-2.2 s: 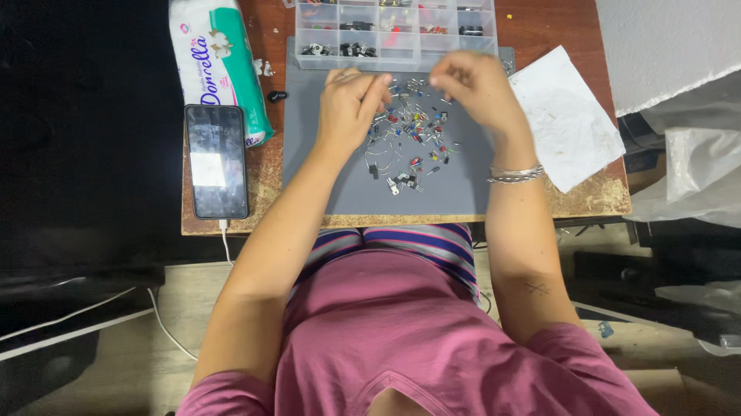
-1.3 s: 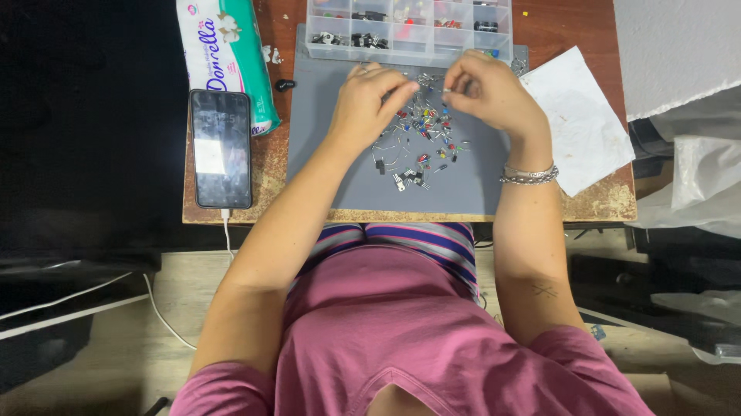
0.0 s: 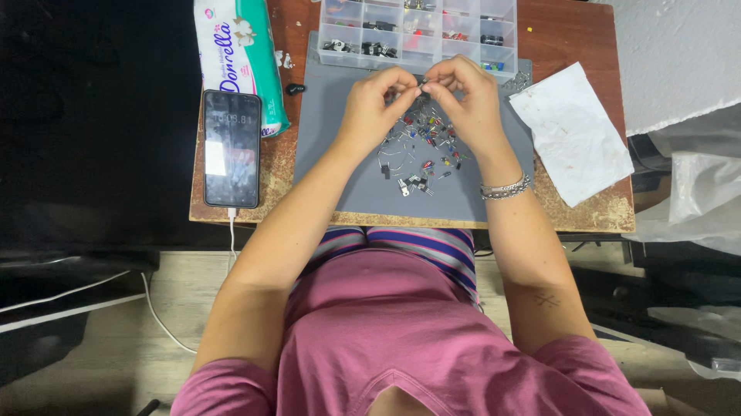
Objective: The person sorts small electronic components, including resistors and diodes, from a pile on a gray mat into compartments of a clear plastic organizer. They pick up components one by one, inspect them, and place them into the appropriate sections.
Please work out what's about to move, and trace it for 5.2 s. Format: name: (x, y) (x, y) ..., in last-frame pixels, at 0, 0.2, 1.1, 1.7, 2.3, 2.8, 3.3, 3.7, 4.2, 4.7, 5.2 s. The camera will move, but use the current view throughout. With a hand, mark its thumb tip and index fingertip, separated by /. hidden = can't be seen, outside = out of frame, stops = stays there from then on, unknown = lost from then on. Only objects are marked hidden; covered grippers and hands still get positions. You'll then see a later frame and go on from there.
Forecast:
black transistor with metal tab: (420, 84) (420, 84) (374, 47) (382, 48) hidden hidden hidden hidden hidden hidden hidden
small black component: hidden hidden hidden hidden (424, 184) (435, 146) (412, 83) stops
left hand: (417, 92)/(413, 94) (416, 93)/(416, 86) (371, 41)/(373, 41) (414, 85)/(396, 101) (418, 188)/(428, 184) (432, 155)/(438, 147) (414, 91)/(421, 68) (406, 84)/(409, 86) stops
right hand: (424, 83)/(429, 83) (424, 85)/(428, 89) (437, 77)/(439, 88) (399, 124)/(408, 123) (427, 86)/(431, 93) (427, 85)/(432, 93) (417, 89)/(421, 96) (416, 93)/(420, 96) (415, 93)/(421, 97) (414, 95)/(421, 99) (411, 88)/(416, 95)

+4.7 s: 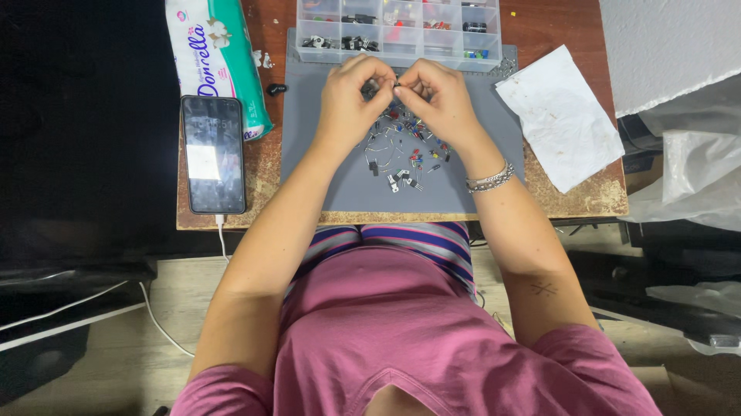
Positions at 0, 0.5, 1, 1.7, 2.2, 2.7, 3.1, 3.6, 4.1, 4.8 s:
black transistor with metal tab: (401, 176) (401, 176) (401, 176) (401, 176) (406, 173) (411, 157) (393, 86) stops
left hand: (389, 86)/(389, 88) (389, 82)/(390, 83) (393, 76)/(392, 79) (407, 119)/(411, 122) (399, 180)/(408, 168) (405, 159)/(404, 156) (387, 80)/(383, 79) (387, 70)/(392, 74) (392, 73)/(392, 75) (387, 75)/(391, 83)
right hand: (397, 90)/(404, 93) (393, 83)/(399, 89) (398, 81)/(401, 82) (414, 72)/(414, 77) (419, 67)/(421, 73) (418, 69)/(419, 75) (394, 93)/(400, 87) (401, 84)/(407, 88) stops

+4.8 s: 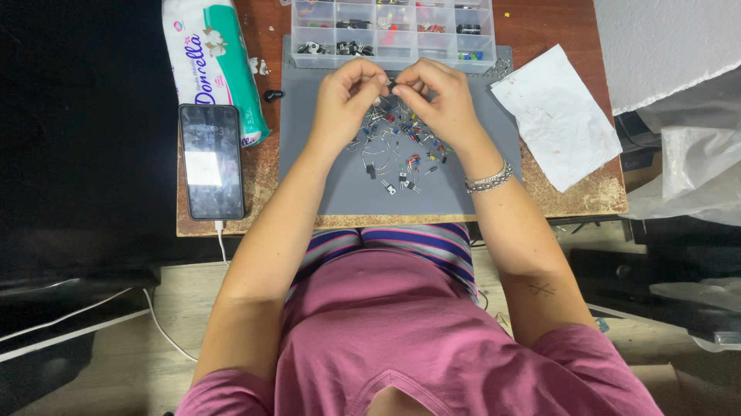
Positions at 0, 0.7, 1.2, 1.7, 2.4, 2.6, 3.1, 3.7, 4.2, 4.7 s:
black transistor with metal tab: (389, 84) (390, 83) (352, 47) (354, 48) hidden hidden hidden hidden hidden hidden
left hand: (381, 79)/(385, 86) (388, 81)/(387, 84) (347, 49)/(344, 56) (359, 85)/(363, 77) (362, 91)/(372, 62) (357, 71)/(367, 65) (344, 47)/(344, 42) (355, 56)/(338, 83) (385, 87)/(354, 111) (361, 66)/(344, 100)
right hand: (395, 88)/(400, 91) (396, 86)/(401, 91) (400, 83)/(402, 89) (402, 79)/(404, 88) (405, 78)/(407, 88) (403, 80)/(405, 88) (403, 79)/(406, 88) (422, 63)/(422, 77) (412, 79)/(415, 81) (372, 162)/(369, 162)

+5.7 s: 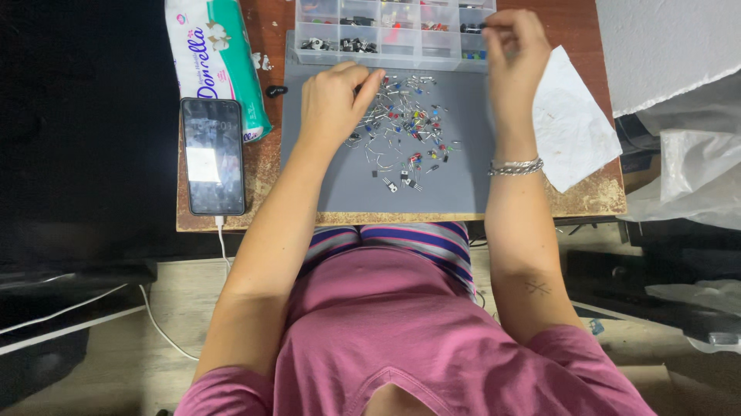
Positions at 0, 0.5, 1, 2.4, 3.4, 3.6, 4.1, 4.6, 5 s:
small black capacitor: (374, 173) (374, 173) (374, 173) (365, 154) (488, 44) (488, 43) hidden hidden hidden
left hand: (379, 74)/(358, 97) (379, 73)/(357, 99) (354, 57)/(354, 55) (370, 69)/(372, 69) (373, 73)/(377, 72) (373, 73)/(377, 71) (375, 74)/(378, 75) (403, 127)/(403, 121) (404, 131)/(408, 124)
right hand: (489, 34)/(487, 26) (488, 39)/(480, 33) (371, 164)/(373, 168) (366, 150)/(373, 155) (498, 48)/(499, 37) (500, 46)/(497, 38) (494, 42)/(489, 36) (426, 68)/(439, 85) (416, 74)/(432, 90)

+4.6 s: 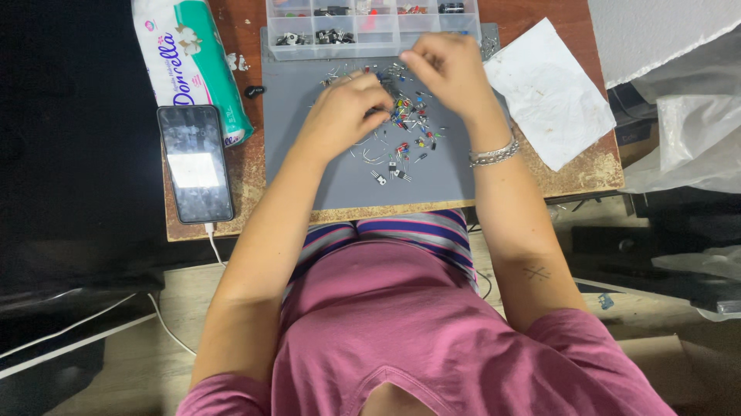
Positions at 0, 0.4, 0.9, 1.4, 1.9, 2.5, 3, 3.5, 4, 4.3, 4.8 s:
black transistor with metal tab: hidden (395, 115) (380, 85) (380, 75) (380, 76) (373, 71) (418, 25) (365, 67) (330, 30) (343, 32) hidden
left hand: (386, 117)/(385, 110) (388, 121)/(391, 113) (371, 82)/(371, 86) (380, 81)/(376, 77) (382, 83)/(378, 76) (369, 76)/(371, 63) (367, 73)/(372, 62) (364, 70)/(363, 64) (319, 32)/(324, 8) (331, 24)/(341, 12) (332, 50)/(319, 75)
right hand: (402, 53)/(418, 70) (393, 61)/(412, 76) (385, 82)/(385, 82) (382, 76)/(388, 75) (385, 73)/(384, 66) (376, 81)/(378, 70) (428, 31)/(425, 29) (369, 62)/(367, 66) (409, 35)/(406, 40) (402, 42)/(400, 46) (405, 48)/(402, 48)

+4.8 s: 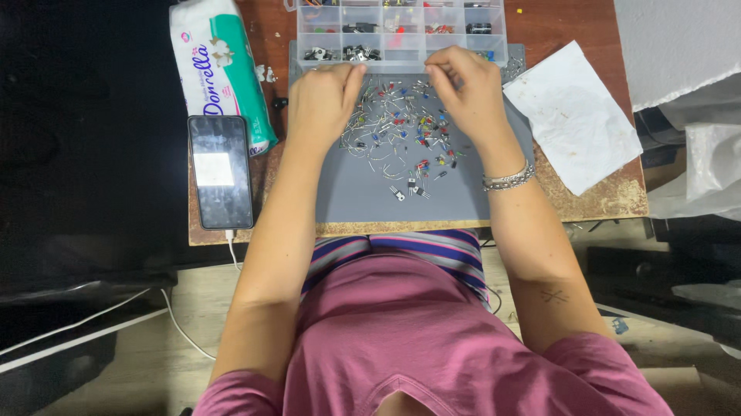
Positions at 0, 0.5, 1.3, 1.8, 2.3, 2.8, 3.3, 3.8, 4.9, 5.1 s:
black transistor with metal tab: (420, 191) (420, 191) (420, 191) (420, 191) (420, 191) (420, 191) (420, 191) (424, 193) (407, 94) (402, 92)
left hand: (360, 68)/(345, 92) (367, 77)/(349, 104) (370, 106)/(394, 103) (397, 110)/(397, 108) (363, 65)/(371, 66) (365, 67)/(374, 68) (424, 157)/(423, 152) (424, 207)/(428, 195) (399, 93)/(396, 97) (394, 85)/(390, 90)
right hand: (432, 69)/(429, 69) (432, 81)/(433, 84) (447, 91)/(430, 96) (450, 80)/(428, 84) (443, 84)/(421, 90) (440, 86)/(419, 92) (445, 86)/(425, 91) (444, 84)/(425, 88) (417, 87)/(414, 90) (406, 96)/(409, 94)

